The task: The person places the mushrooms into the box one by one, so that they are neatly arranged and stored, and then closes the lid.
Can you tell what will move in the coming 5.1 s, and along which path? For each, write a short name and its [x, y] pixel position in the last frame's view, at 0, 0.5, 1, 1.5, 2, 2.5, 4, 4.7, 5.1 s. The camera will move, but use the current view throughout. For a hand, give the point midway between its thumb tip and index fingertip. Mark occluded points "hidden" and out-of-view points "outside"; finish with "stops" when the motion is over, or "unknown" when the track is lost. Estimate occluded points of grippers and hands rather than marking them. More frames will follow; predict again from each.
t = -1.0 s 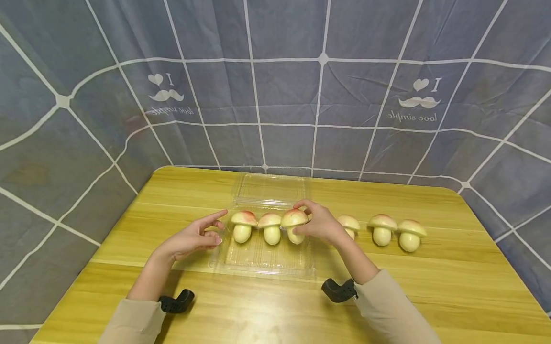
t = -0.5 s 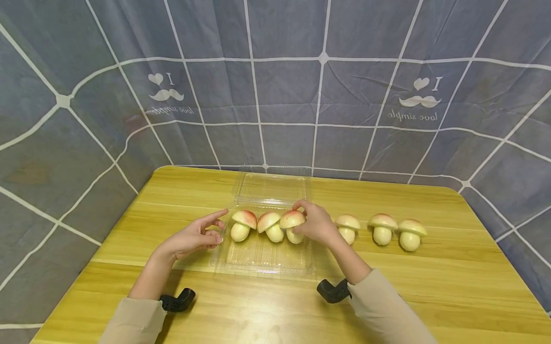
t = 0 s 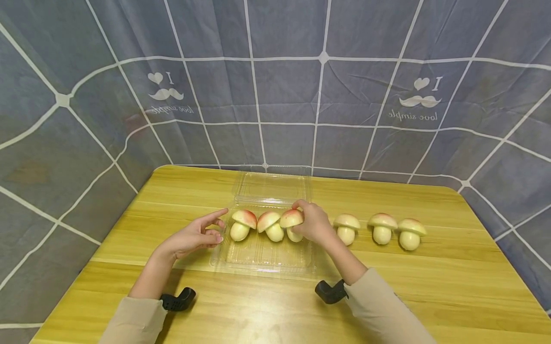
right hand: [290, 220] [289, 221] [290, 221] [295, 217] [313, 209] [338, 208] [420, 227] stops

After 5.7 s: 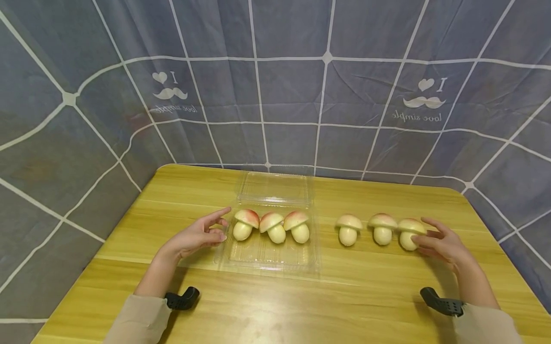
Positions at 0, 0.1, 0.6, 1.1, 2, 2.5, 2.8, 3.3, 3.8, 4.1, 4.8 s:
toy mushroom with a yellow and red cap: [410, 234] [409, 233] [409, 233] [408, 233] [410, 232] [411, 231] [411, 230] [406, 226] [401, 223] [398, 222] [391, 222]
right hand: [415, 228] [415, 228] [411, 228] [412, 227] [416, 227] [417, 226] [416, 225] [411, 222] [405, 219] [403, 217] [393, 216]

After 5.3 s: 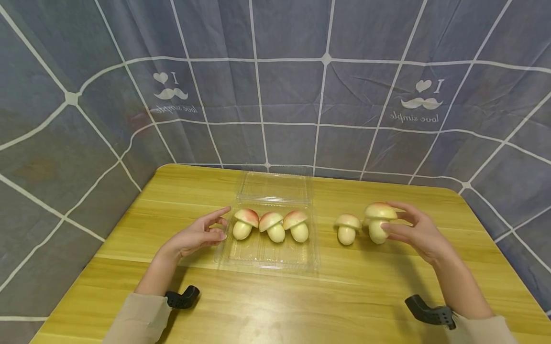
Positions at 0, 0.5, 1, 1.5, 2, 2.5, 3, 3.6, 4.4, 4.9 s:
toy mushroom with a yellow and red cap: [380, 222] [367, 222] [349, 223] [334, 225] [318, 227] [304, 229] [287, 232] [271, 235] [252, 240] [248, 241]
right hand: [381, 215] [369, 216] [351, 218] [335, 218] [320, 221] [305, 222] [287, 226] [271, 231] [251, 235] [247, 237]

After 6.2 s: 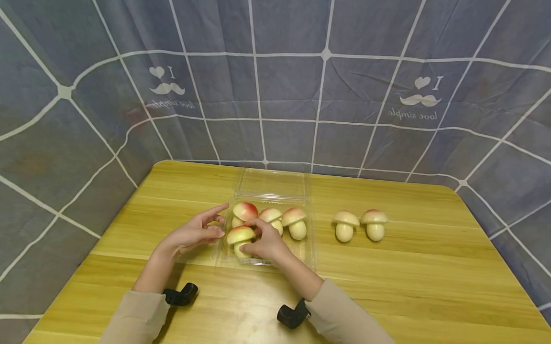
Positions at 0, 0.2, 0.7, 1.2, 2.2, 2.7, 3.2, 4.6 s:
right hand: [239, 238] [239, 238] [239, 238] [240, 237] [266, 229] [298, 224] [322, 223] [379, 220]

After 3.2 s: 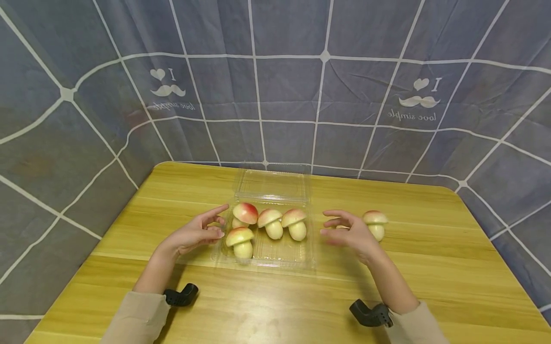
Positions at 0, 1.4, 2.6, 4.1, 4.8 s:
right hand: [321, 224] [379, 221] [381, 224] [377, 221] [377, 221]

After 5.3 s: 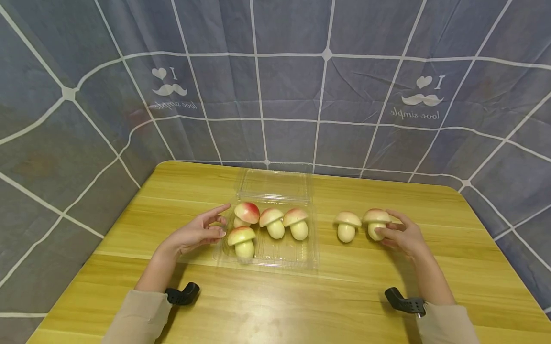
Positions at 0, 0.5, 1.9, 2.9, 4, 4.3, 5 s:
toy mushroom with a pink-tinted cap: [376, 224] [375, 220] [358, 215] [330, 223] [283, 235] [275, 239] [270, 241]
right hand: [379, 220] [379, 217] [361, 212] [332, 221] [284, 232] [275, 235] [269, 238]

